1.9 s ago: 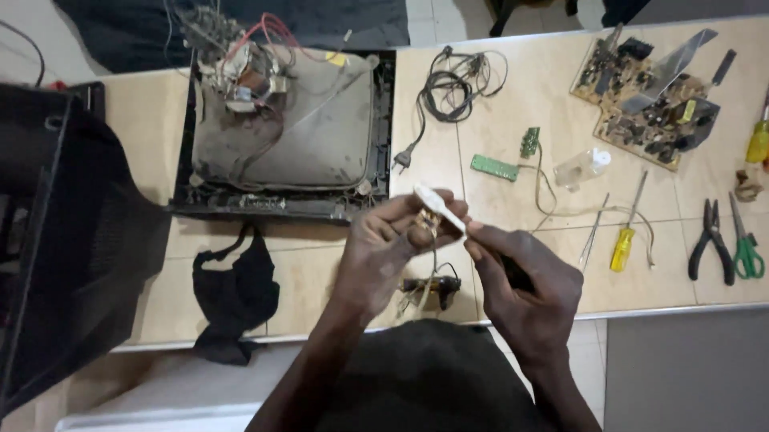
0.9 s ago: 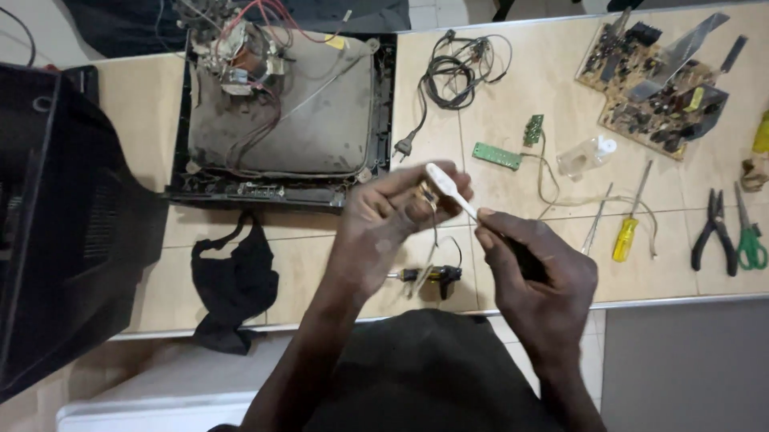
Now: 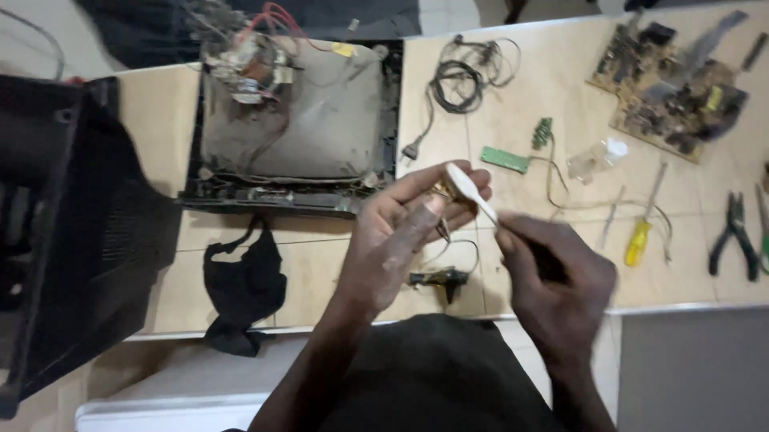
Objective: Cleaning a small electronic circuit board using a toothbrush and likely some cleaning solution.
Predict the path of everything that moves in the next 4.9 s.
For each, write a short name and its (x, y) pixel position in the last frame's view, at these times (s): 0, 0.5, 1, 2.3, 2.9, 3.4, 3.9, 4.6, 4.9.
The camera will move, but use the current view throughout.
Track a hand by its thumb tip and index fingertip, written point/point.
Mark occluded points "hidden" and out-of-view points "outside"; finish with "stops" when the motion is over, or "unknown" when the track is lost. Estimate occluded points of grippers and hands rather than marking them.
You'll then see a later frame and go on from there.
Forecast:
white toothbrush: (489, 212) (533, 250) (525, 241) (449, 215) (505, 212) (508, 215) (477, 214) (477, 208) (480, 208)
small brown circuit board with wires: (442, 192) (428, 179) (420, 184) (425, 189) (422, 172) (407, 161) (428, 179) (421, 182) (428, 182)
left hand: (441, 201)/(466, 166) (418, 189)/(446, 159) (411, 193)/(435, 157) (415, 208)/(436, 162) (416, 185)/(431, 148) (399, 173)/(416, 134) (419, 189)/(441, 155) (420, 187)/(445, 158) (424, 185)/(450, 156)
right hand: (503, 232)/(505, 215) (553, 274)/(555, 262) (544, 262)/(549, 246) (463, 234)/(464, 221) (521, 229)/(516, 226) (522, 229)/(522, 217) (491, 225)/(488, 211) (498, 224)/(494, 210) (501, 223)/(498, 210)

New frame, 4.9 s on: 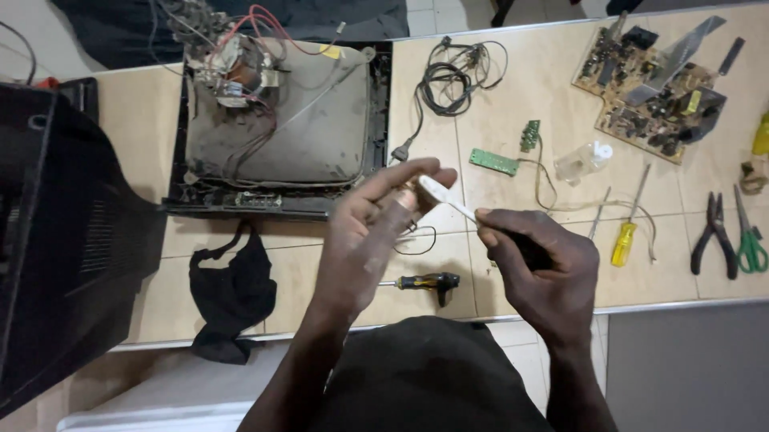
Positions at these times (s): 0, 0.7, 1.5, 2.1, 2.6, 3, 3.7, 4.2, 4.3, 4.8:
white toothbrush: (467, 214) (447, 216) (456, 222) (459, 217) (455, 223) (451, 227) (449, 221) (440, 214) (435, 215) (432, 214)
small brown circuit board with wires: (416, 190) (443, 207) (436, 197) (433, 191) (425, 192) (410, 180) (424, 204) (402, 184) (397, 178) (407, 179)
left hand: (412, 194)/(437, 163) (434, 219)/(463, 188) (421, 214)/(447, 172) (425, 202)/(442, 163) (421, 211)/(436, 165) (407, 202)/(427, 157) (426, 211)/(439, 169) (399, 200)/(418, 157) (393, 205)/(405, 150) (407, 201)/(416, 155)
right hand: (488, 229)/(485, 216) (460, 234)/(462, 223) (469, 242)/(469, 226) (474, 237)/(473, 222) (473, 240)/(467, 223) (466, 242)/(465, 226) (462, 240)/(464, 222) (454, 234)/(455, 216) (447, 234)/(448, 216) (446, 233)/(444, 214)

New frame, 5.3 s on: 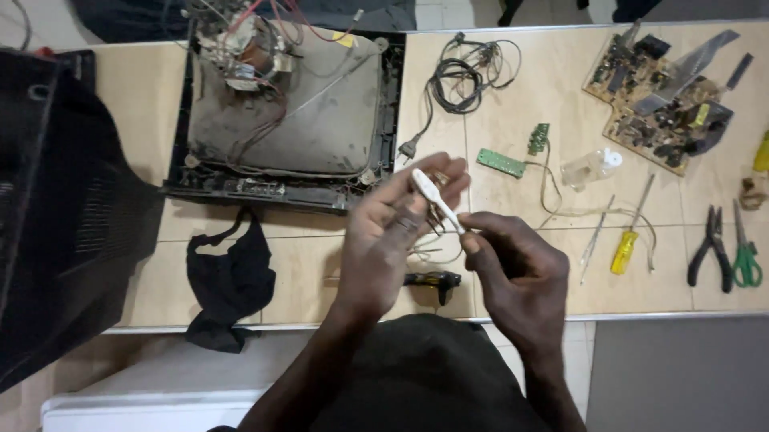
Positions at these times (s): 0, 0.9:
white toothbrush: (453, 218) (483, 218)
right hand: (466, 237)/(463, 216) (498, 242)/(501, 225)

